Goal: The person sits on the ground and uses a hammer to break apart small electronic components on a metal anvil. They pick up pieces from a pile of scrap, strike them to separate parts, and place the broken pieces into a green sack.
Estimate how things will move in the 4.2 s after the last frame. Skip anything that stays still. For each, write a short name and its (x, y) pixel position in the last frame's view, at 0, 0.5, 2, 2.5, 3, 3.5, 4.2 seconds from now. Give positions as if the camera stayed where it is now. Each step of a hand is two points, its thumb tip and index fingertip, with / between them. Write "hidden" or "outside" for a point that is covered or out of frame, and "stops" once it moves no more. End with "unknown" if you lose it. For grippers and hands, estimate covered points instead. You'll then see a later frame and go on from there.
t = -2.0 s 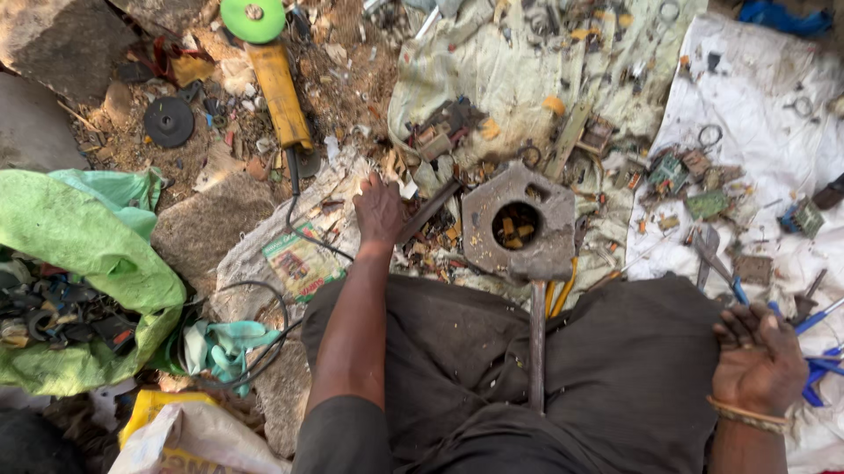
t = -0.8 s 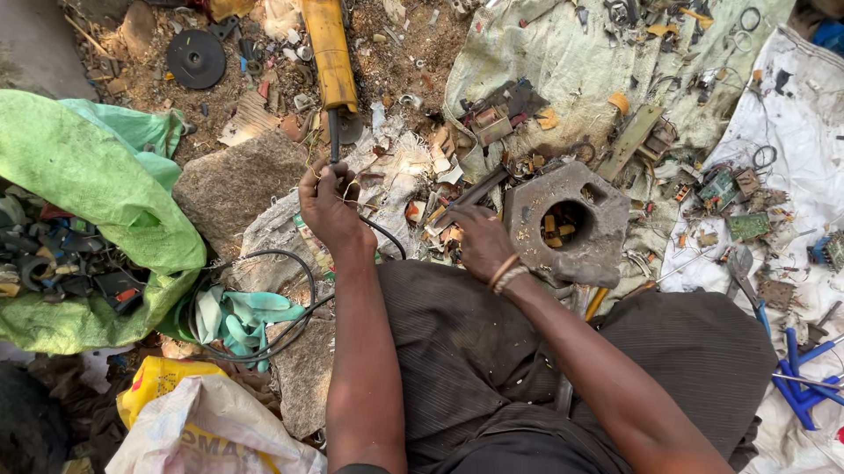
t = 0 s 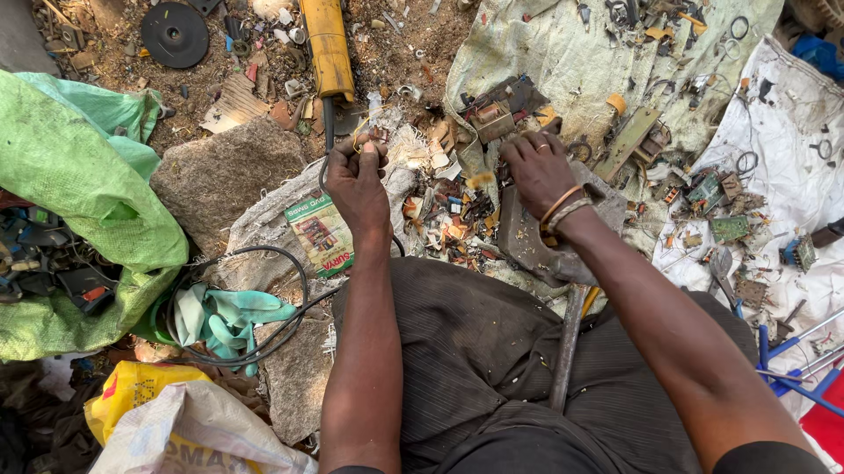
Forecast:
dark rusty metal bar: (500, 170) (513, 151) stops
handful of dark electronic scrap pieces: hidden hidden hidden hidden (460, 222) (493, 219) (26, 222)
left hand: (369, 147)/(367, 141) (373, 147)/(373, 141) (378, 148)/(378, 142) (377, 145)/(377, 140) (378, 147)/(376, 141) (378, 149)/(377, 142) (375, 141)/(389, 148)
right hand: (530, 165)/(508, 146) (463, 215)/(461, 214) (512, 213)/(508, 205) (447, 259)/(440, 199) (463, 232)/(457, 219) (553, 185)/(487, 188) (348, 160)/(298, 122)

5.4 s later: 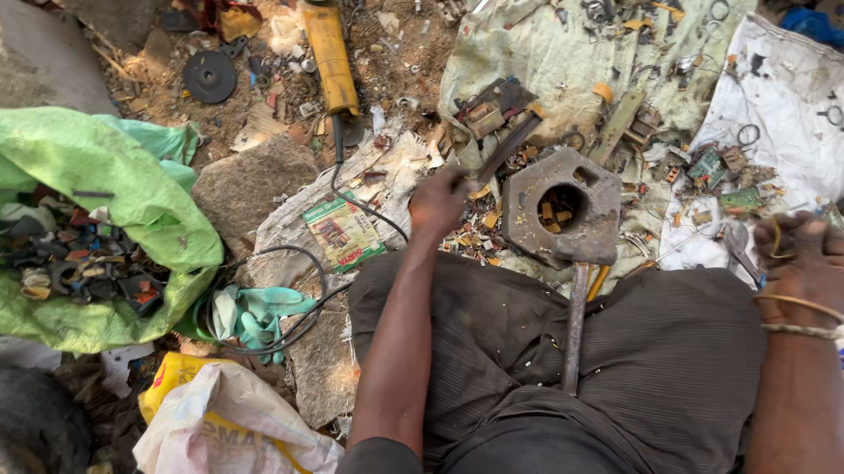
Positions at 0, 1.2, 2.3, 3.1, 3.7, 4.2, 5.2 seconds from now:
dark rusty metal bar: (508, 146) (516, 123) (555, 97) stops
left hand: (475, 187)/(466, 174) (338, 222)/(330, 197) (340, 221)/(333, 197) stops
right hand: (810, 219)/(797, 214) (491, 168)/(481, 159) (483, 253)/(468, 238) (487, 180)/(488, 177) (528, 148)/(535, 140) (505, 165)/(509, 159) (446, 220)/(474, 176)

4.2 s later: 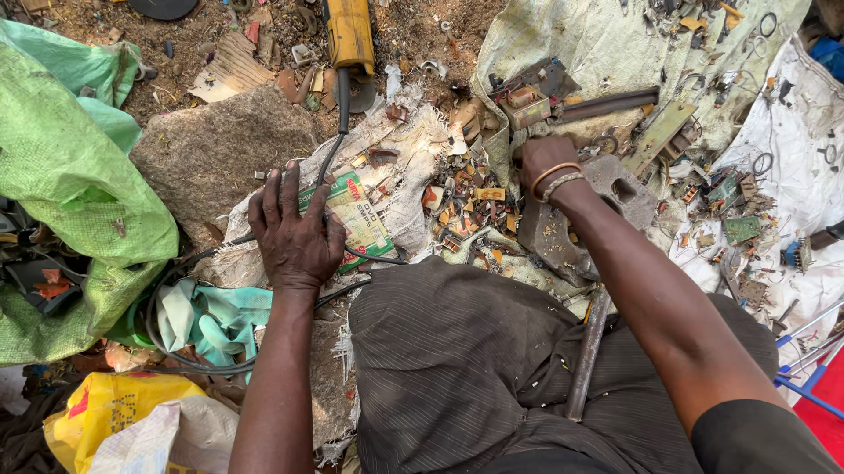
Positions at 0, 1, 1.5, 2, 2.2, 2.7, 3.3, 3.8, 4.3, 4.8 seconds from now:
right hand: (522, 170)/(526, 163) (450, 226)/(489, 180) (515, 194)/(521, 179) (529, 175)/(527, 155) (526, 177)/(519, 167) (518, 180)/(515, 165) (531, 173)/(525, 172) (537, 168)/(544, 167) (528, 178)/(533, 175) (521, 183)/(514, 180)

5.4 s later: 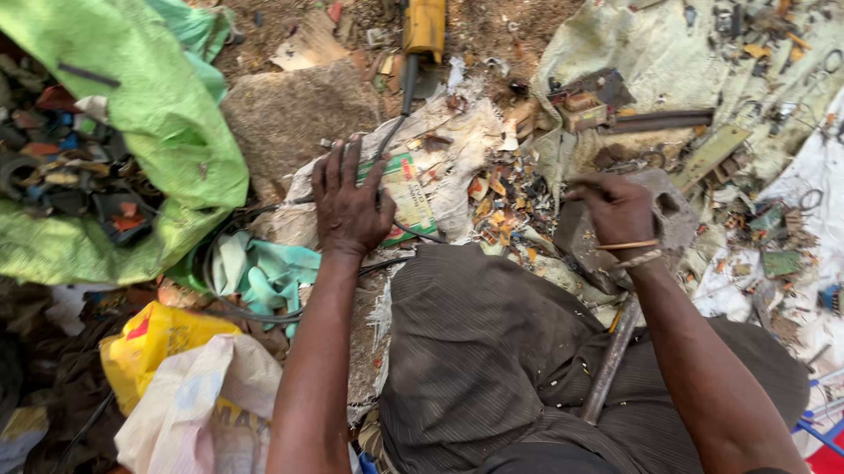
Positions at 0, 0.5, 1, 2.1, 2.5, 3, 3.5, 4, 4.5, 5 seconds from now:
right hand: (585, 188)/(577, 179) (337, 330)/(327, 318) (528, 195)/(532, 189) (342, 293)/(327, 292) (482, 182)/(484, 170) (459, 156)/(462, 158) (560, 160)/(563, 149) (772, 200)/(787, 195) (604, 193)/(607, 190) (536, 138)/(537, 132)

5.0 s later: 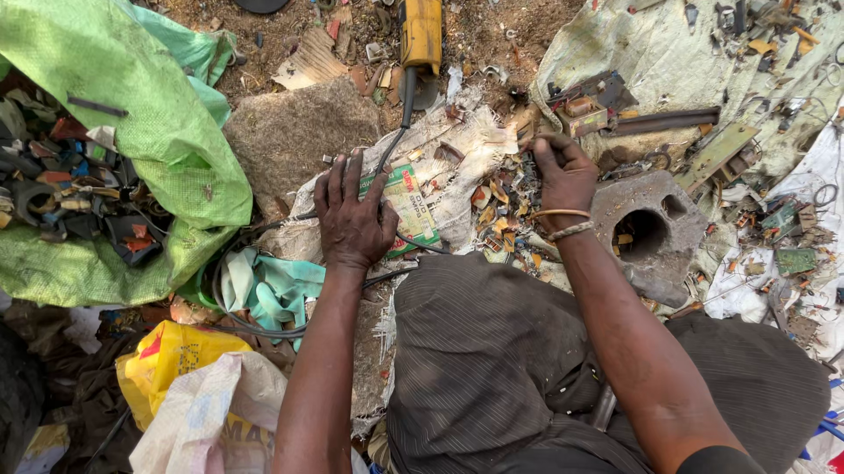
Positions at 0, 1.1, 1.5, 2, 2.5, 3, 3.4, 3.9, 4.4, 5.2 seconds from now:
right hand: (534, 148)/(534, 142) (725, 240)/(738, 234) (492, 225)/(519, 183) (497, 223)/(523, 188) (515, 213)/(520, 198) (505, 249)/(512, 229) (502, 215)/(512, 209) (532, 201)/(538, 198) (510, 219)/(531, 198) (474, 240)/(485, 204)

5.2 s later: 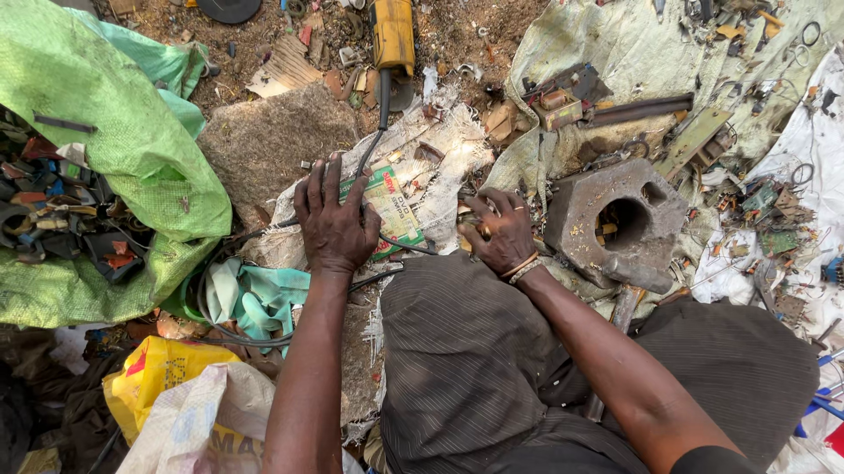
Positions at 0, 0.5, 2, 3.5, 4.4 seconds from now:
handful of orange and white plastic fragments: (475, 219) (489, 215) outside hidden hidden
right hand: (458, 235)/(467, 199) (479, 212)/(485, 195) (123, 125)/(144, 80) (483, 240)/(491, 228) (616, 186)/(622, 178)

